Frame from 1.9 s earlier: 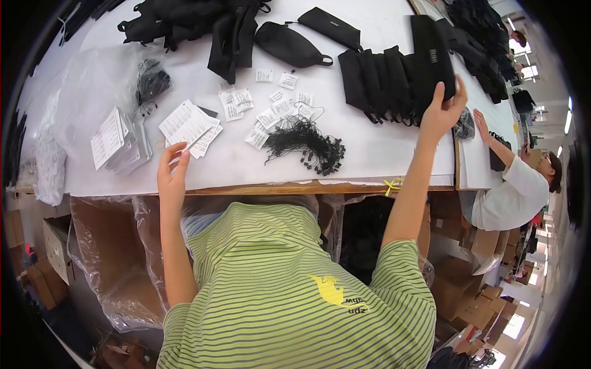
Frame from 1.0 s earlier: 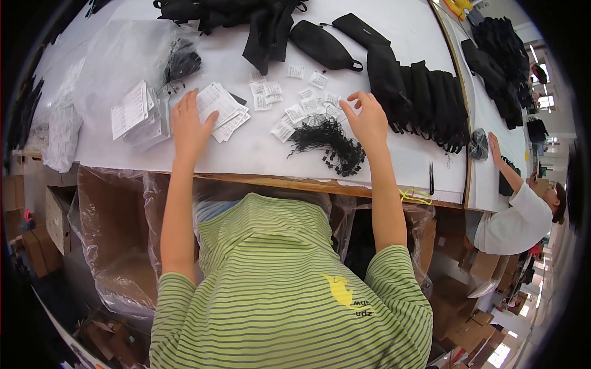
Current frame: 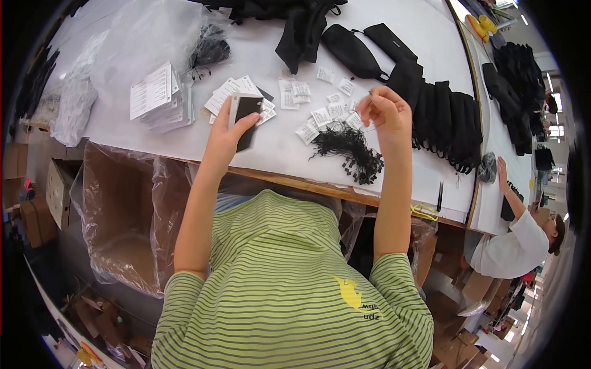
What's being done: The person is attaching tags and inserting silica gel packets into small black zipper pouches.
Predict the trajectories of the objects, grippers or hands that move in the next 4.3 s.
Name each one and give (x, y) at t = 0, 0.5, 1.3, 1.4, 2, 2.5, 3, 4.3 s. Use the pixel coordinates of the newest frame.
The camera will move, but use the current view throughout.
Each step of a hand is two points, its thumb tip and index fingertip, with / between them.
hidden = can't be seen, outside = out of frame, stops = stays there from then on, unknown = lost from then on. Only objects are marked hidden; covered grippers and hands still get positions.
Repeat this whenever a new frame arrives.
black zipper pouch: (292, 42) (292, 42) (292, 42) (292, 42) (292, 42) (292, 42) (302, 23) (248, 105)
black zipper pouch: (314, 32) (314, 32) (314, 32) (314, 32) (314, 32) (314, 32) (322, 22) (274, 101)
black and white hang tag: (246, 120) (275, 140) (280, 143) (280, 143) (279, 169) (306, 162) (303, 160) hidden
black tag string: (368, 103) (310, 150) (311, 135) (311, 135) (295, 145) (318, 136) (320, 137) (264, 147)
left hand: (258, 116)/(250, 103) (274, 134)/(261, 120) (281, 150)/(282, 131) (279, 150)/(281, 130) (285, 145)/(288, 141) (311, 145)/(313, 137) (312, 42)/(290, 28) (251, 157)/(245, 155)
right hand: (374, 96)/(367, 99) (309, 133)/(310, 134) (305, 134)/(312, 131) (304, 134)/(312, 131) (298, 146)/(298, 144) (320, 133)/(319, 138) (322, 145)/(320, 149) (270, 151)/(272, 148)

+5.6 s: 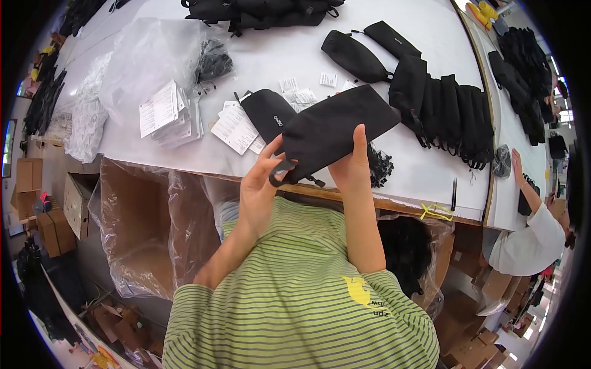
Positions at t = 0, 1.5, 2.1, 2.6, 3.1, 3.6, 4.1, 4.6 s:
black zipper pouch: (337, 127) (324, 127) (291, 188) (294, 177) (276, 141) (268, 137) (254, 133) (251, 140)
thread snips with yellow cord: (454, 195) (454, 195) (454, 195) (454, 195) (454, 195) (456, 193) (466, 189) (370, 179)
left hand: (283, 173)/(287, 161) (276, 169)/(278, 152) (265, 164)/(268, 149) (256, 160)/(258, 155) (306, 173)/(306, 161) (292, 168)/(293, 159) (282, 165)/(283, 156) (278, 174)/(278, 163)
right hand: (362, 124)/(333, 108) (330, 130)/(330, 118) (310, 189)/(307, 179) (330, 161)/(323, 155) (324, 144)/(318, 134) (450, 191)/(460, 198) (461, 197)/(464, 203) (363, 181)/(365, 167)

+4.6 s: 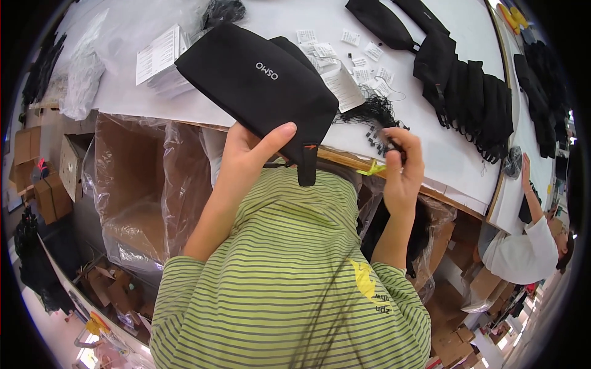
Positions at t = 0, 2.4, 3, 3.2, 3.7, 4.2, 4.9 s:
black zipper pouch: (259, 85) (259, 88) (251, 87) (252, 87) (234, 90) (236, 93) (231, 96)
thread snips with yellow cord: (392, 146) (334, 149) (332, 145) (335, 144) (345, 139) stops
left hand: (287, 126)/(288, 114) (281, 122)/(283, 117) (279, 121)/(281, 112) (277, 118)/(279, 110) (275, 117)/(273, 104) (280, 125)/(272, 104) (280, 128)/(273, 105)
right hand: (383, 146)/(386, 132) (344, 158)/(349, 137) (341, 156)/(348, 134) (341, 154)/(348, 133) (345, 152)/(360, 130) stops

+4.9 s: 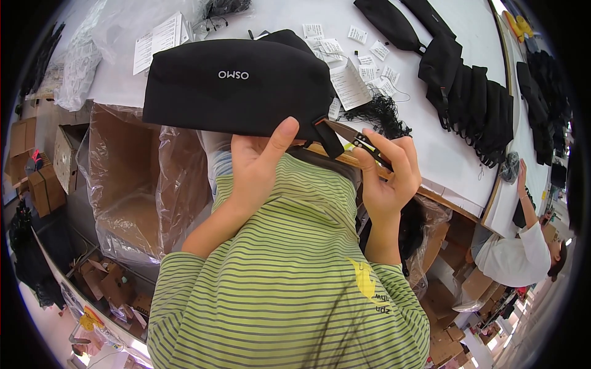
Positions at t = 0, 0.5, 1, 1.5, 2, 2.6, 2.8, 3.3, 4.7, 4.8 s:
black zipper pouch: (237, 88) (229, 85) (227, 83) (305, 85) (312, 114) (306, 115) (312, 109) (304, 114) (306, 111) (323, 108)
thread snips with yellow cord: (356, 138) (347, 138) (361, 134) hidden hidden (342, 102) stops
left hand: (289, 124)/(281, 100) (280, 120)/(266, 94) (284, 119)/(270, 93) (304, 128)/(293, 97) (302, 130)/(280, 134) (298, 127)/(286, 97) (297, 128)/(289, 97) (288, 129)/(281, 93) (293, 122)/(276, 94) (304, 123)/(288, 93)
right hand: (352, 150)/(370, 132) (344, 147)/(360, 130) (348, 141)/(365, 125) (334, 107)/(349, 77) (319, 123)/(316, 100) (312, 137)/(322, 95) (311, 144)/(336, 87) (313, 138)/(322, 130) (324, 131)/(336, 130) (351, 127)/(361, 128)

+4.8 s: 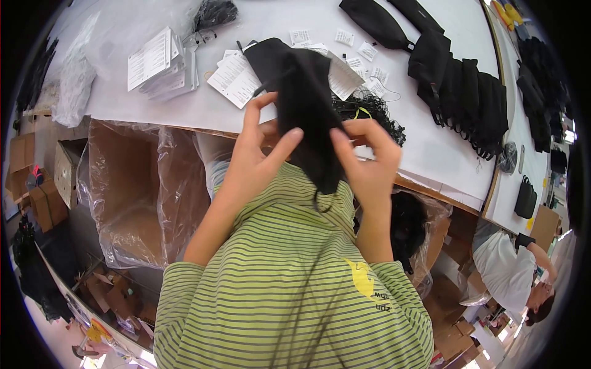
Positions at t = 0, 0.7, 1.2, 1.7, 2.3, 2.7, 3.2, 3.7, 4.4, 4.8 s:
black zipper pouch: (307, 115) (430, 134) stops
black and white hang tag: (233, 80) (233, 80) (233, 80) (218, 81) (209, 98) (235, 107) (291, 128) (295, 139) (294, 139) (302, 180)
black tag string: hidden hidden hidden hidden hidden (378, 87) (336, 124) (321, 124) (314, 125) (313, 154)
left hand: (293, 131)/(277, 102) (249, 106)/(241, 90) (226, 85)/(215, 66) (201, 85)/(196, 79) (231, 105)/(207, 89) (249, 116)/(232, 99) (291, 128)/(276, 114) (301, 145)/(306, 121) (296, 143)/(303, 124) (302, 155)/(302, 148)
right hand: (340, 132)/(351, 131) (403, 116)/(408, 111) (401, 107)/(407, 106) (446, 79)/(441, 78) (381, 89)/(383, 81) (378, 88)/(382, 86) (339, 129)/(345, 125) (322, 134)/(329, 126) (318, 133)/(324, 126) (321, 156)/(321, 155)

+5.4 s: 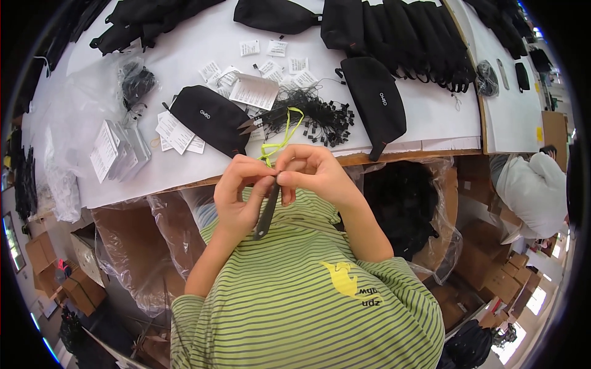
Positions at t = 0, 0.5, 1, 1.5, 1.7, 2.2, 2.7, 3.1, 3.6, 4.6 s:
black zipper pouch: (374, 100) (374, 100) (370, 101) (299, 114) (287, 124) (273, 132) (258, 133) (257, 137) (255, 139) (261, 135)
black and white hang tag: (267, 210) (394, 194) (388, 177) (285, 181) (272, 186) (262, 195) (247, 199) (233, 219) (241, 218) (269, 202)
black tag string: (277, 174) (417, 180) (401, 166) (296, 153) (277, 164) (272, 168) (275, 169) (253, 175) (247, 180) (268, 171)
left hand: (269, 177)/(268, 169) (378, 171)/(364, 158) (379, 156)/(375, 152) (273, 159)/(276, 137) (259, 162)/(261, 145) (258, 173)/(260, 157) (226, 160)/(224, 159) (241, 174)/(241, 168) (238, 175)/(242, 170) (262, 175)/(259, 169)
right hand: (279, 175)/(279, 175) (417, 181)/(416, 185) (403, 172)/(402, 172) (302, 162)/(304, 152) (281, 171)/(280, 160) (277, 177)/(276, 168) (284, 180)/(286, 163) (265, 195)/(266, 183) (251, 188)/(258, 184) (268, 168)/(276, 170)

